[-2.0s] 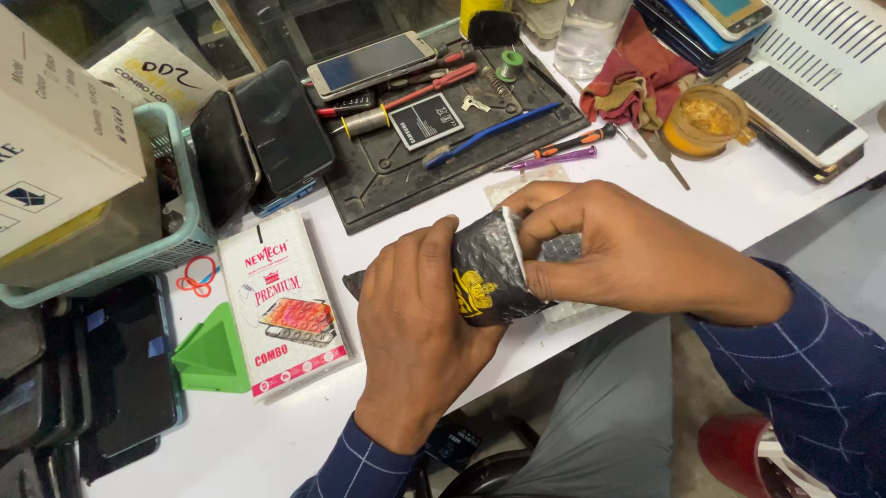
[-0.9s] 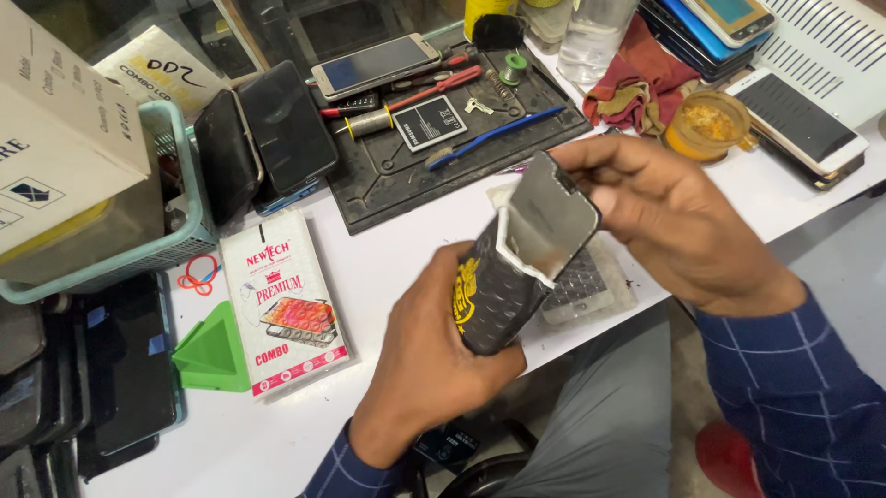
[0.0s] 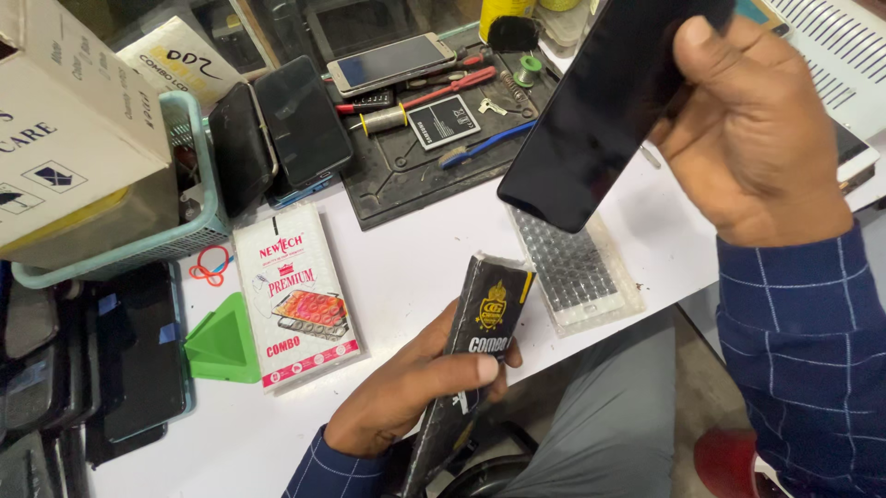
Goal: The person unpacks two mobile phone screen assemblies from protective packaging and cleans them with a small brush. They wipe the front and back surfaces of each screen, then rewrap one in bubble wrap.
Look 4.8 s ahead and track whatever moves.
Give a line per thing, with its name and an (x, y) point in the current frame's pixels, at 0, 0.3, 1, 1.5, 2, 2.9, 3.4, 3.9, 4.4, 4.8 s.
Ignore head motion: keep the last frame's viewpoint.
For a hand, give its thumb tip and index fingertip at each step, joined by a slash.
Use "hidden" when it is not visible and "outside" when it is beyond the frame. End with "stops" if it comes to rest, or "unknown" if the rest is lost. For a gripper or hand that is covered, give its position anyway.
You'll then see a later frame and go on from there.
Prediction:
black Crown packaging sleeve: (465, 371) (439, 326) (412, 233) (412, 233) (412, 233) (412, 233) (449, 218) (508, 247) (509, 237) (509, 237)
black notched phone screen assembly: (616, 94) (615, 111) (531, 229) (493, 242) (492, 254) (454, 230) (414, 224) (441, 222) (476, 231) (485, 241)
white phone screen in bubble wrap: (570, 260) (570, 260) (570, 260) (570, 260) (570, 260) (578, 215) (610, 204) stops
left hand: (484, 367)/(514, 311) (427, 246)/(467, 272) (479, 241)/(496, 256) (471, 281)/(475, 257) (461, 251)/(479, 262) (432, 239)/(446, 234) (384, 229)/(397, 214) (416, 246)/(426, 218) (455, 254)/(465, 234) (467, 267)/(474, 243)
right hand: (697, 26)/(650, 22) (689, 53)/(653, 44) (573, 170)/(550, 168) (534, 298)/(524, 272) (550, 301)/(518, 305) (589, 258)/(608, 213) (476, 310)/(473, 265) (547, 299)/(554, 273) (524, 274)/(510, 288) (542, 275)/(536, 315)

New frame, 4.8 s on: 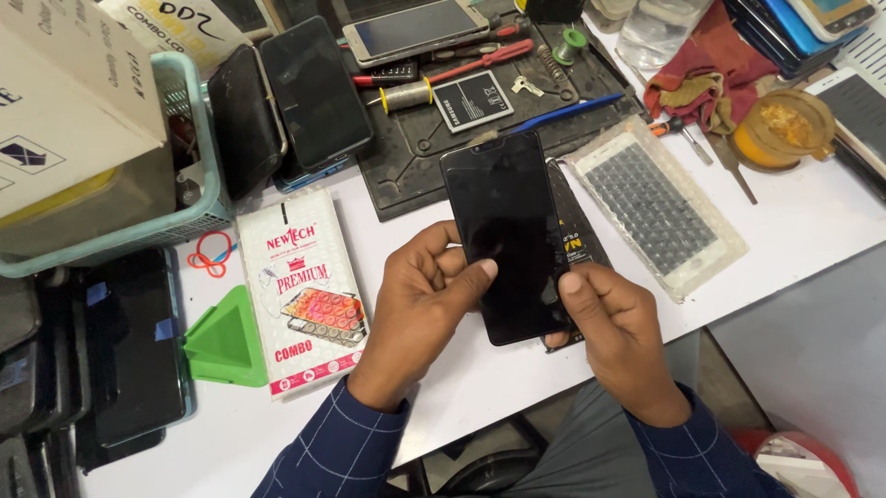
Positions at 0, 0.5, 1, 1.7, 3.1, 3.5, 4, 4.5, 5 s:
black notched phone screen assembly: (508, 238) (506, 242) (485, 258) (505, 242) (535, 287) (538, 285) (535, 285) (485, 229) (489, 231)
left hand: (489, 266)/(497, 239) (481, 237)/(489, 264) (476, 231)/(452, 226) (471, 235)/(478, 227) (517, 298)/(527, 272) (519, 295)/(532, 256) (516, 295)/(530, 248) (468, 243)/(468, 206) (474, 246)/(476, 211)
right hand: (569, 277)/(558, 318) (570, 288)/(547, 305) (543, 308)/(536, 322) (568, 287)/(548, 313) (507, 237)/(543, 155) (537, 234)/(579, 151) (558, 216)/(588, 142) (495, 327)/(551, 237) (555, 270)/(538, 287)

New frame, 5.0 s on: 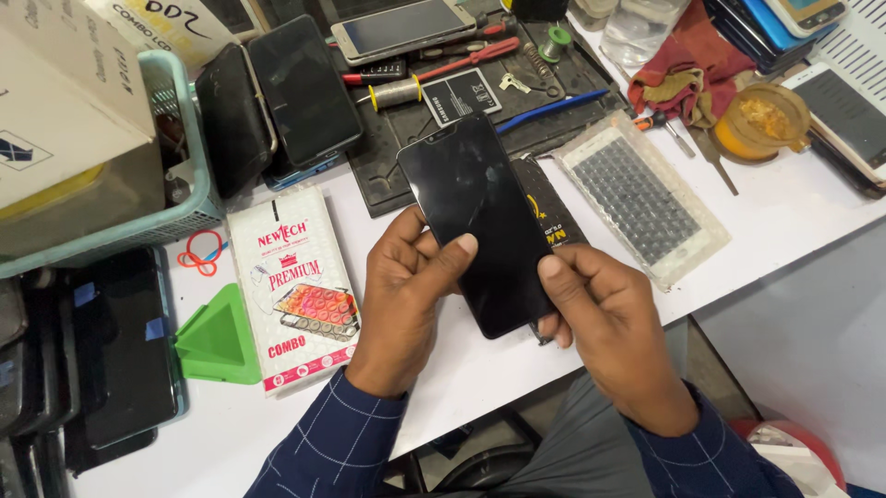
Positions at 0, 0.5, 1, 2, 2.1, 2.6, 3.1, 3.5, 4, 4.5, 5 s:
black notched phone screen assembly: (480, 225) (415, 257) (437, 257) (437, 250) (445, 257) (440, 252) (456, 261) (459, 268) (448, 264) (434, 254) (424, 250)
blue toothbrush: (533, 113) (533, 113) (523, 121) (476, 256) (475, 226) (493, 307) (531, 131) (491, 198) (575, 154) (525, 206) (511, 308)
left hand: (466, 240)/(467, 206) (339, 196)/(453, 186) (348, 195)/(480, 193) (368, 198)/(475, 194) (376, 198)/(481, 202) (358, 190)/(484, 189) (383, 198)/(494, 206) (387, 203)/(495, 207) (368, 197)/(496, 208) (350, 188)/(483, 188) (342, 193)/(459, 183)
right hand: (547, 262)/(530, 280) (537, 188)/(541, 208) (532, 125)/(528, 107) (506, 257)/(484, 244) (517, 232)/(489, 216) (540, 304)/(514, 294) (560, 137)/(556, 125) (532, 203)/(514, 191) (600, 165)/(594, 147) (550, 212)/(541, 196) (546, 308)/(529, 299)

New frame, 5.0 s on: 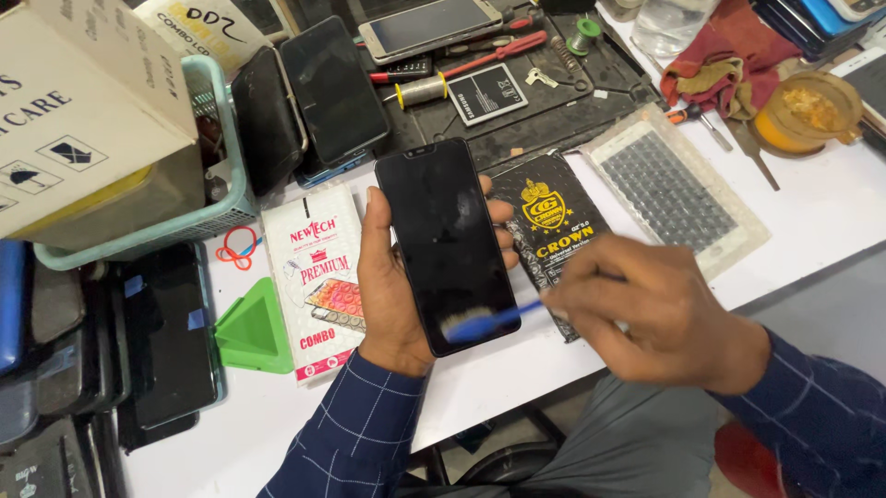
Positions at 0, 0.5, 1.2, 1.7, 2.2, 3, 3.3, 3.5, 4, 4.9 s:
black notched phone screen assembly: (447, 246) (447, 247) (445, 248) (456, 255) (467, 265) (464, 265) (466, 269) (468, 271) (453, 262) (455, 257)
blue toothbrush: (534, 306) (515, 325) (579, 281) (567, 275) (578, 146) (508, 266) (496, 193) (501, 177) (603, 144) (602, 140)
left hand: (368, 190)/(483, 179) (367, 190)/(483, 180) (359, 190)/(481, 179) (377, 192)/(498, 190) (391, 199)/(517, 203) (379, 203)/(502, 205) (395, 201)/(510, 209) (399, 198)/(515, 208) (399, 202)/(495, 191) (408, 215)/(473, 177)
right hand: (570, 306)/(552, 297) (543, 326)/(525, 318) (605, 291)/(594, 277) (601, 279)/(588, 268) (602, 151)/(593, 139) (536, 269)/(527, 267) (526, 202)/(512, 188) (528, 181)/(518, 172) (618, 152)/(614, 144) (512, 298)/(522, 293)

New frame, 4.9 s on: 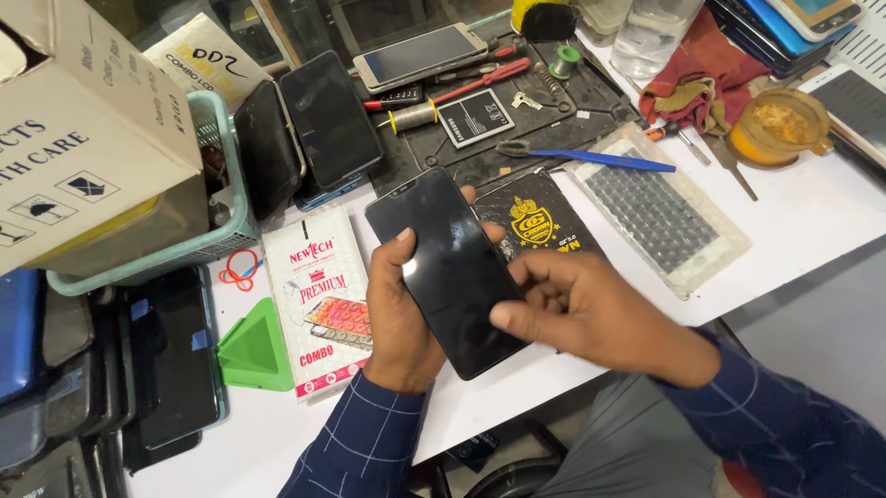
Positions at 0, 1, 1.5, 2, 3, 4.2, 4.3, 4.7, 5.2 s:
black notched phone screen assembly: (451, 273) (453, 254) (452, 254) (411, 242) (399, 242) (440, 257) (441, 256) (461, 260) (459, 264)
blue toothbrush: (587, 156) (589, 155) (598, 121) (547, 324) (532, 342) (502, 278) (507, 305) (515, 233) (550, 203)
left hand: (404, 233)/(466, 195) (379, 217)/(487, 201) (387, 215)/(490, 200) (331, 222)/(435, 179) (316, 227)/(423, 179) (417, 226)/(476, 194) (414, 225)/(475, 198) (405, 218)/(497, 206) (440, 239)/(504, 208)
right hand: (508, 311)/(518, 305) (606, 148)/(616, 124) (610, 135)/(623, 121) (570, 345)/(570, 318) (553, 365)/(554, 347) (543, 299)/(534, 276) (544, 323)/(537, 303) (558, 256)/(552, 232) (576, 217)/(572, 198)

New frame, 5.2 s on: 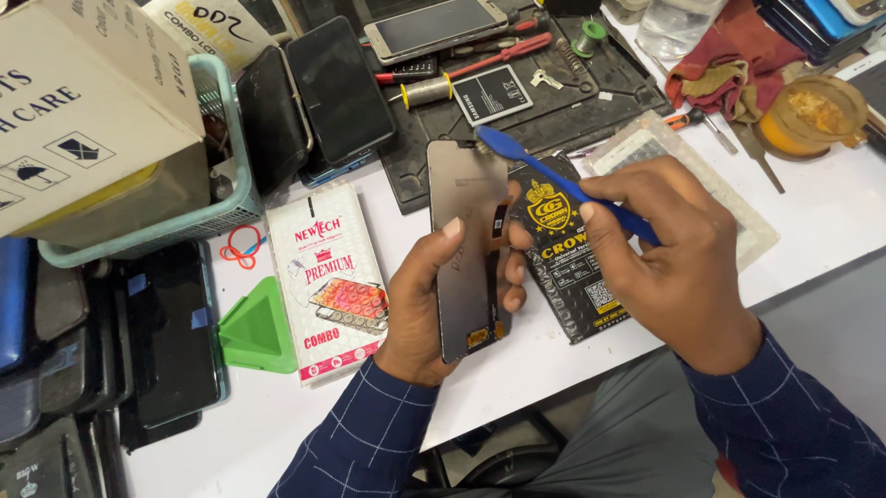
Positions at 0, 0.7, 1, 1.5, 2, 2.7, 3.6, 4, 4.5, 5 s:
black notched phone screen assembly: (469, 249) (474, 251) (460, 243) (427, 233) (427, 235) (474, 254) (527, 306) (530, 309) (511, 269) (553, 231)
blue toothbrush: (570, 188) (578, 234) (601, 299) (584, 331) (554, 353) (637, 274) (665, 127) (669, 130) (610, 207) (687, 172)
left hand: (451, 223)/(517, 193) (422, 202)/(489, 189) (406, 196)/(472, 179) (360, 199)/(442, 170) (357, 199)/(444, 173) (449, 219)/(526, 204) (524, 301)/(578, 272) (523, 305)/(572, 274) (508, 259)/(528, 241) (488, 241)/(529, 227)
right hand: (594, 204)/(590, 184) (596, 251)/(596, 229) (616, 311)/(617, 288) (600, 353)/(609, 335) (569, 371)/(579, 356) (643, 300)/(641, 277) (594, 212)/(580, 214) (594, 214)/(585, 220) (570, 277)/(555, 273) (618, 248)/(601, 252)

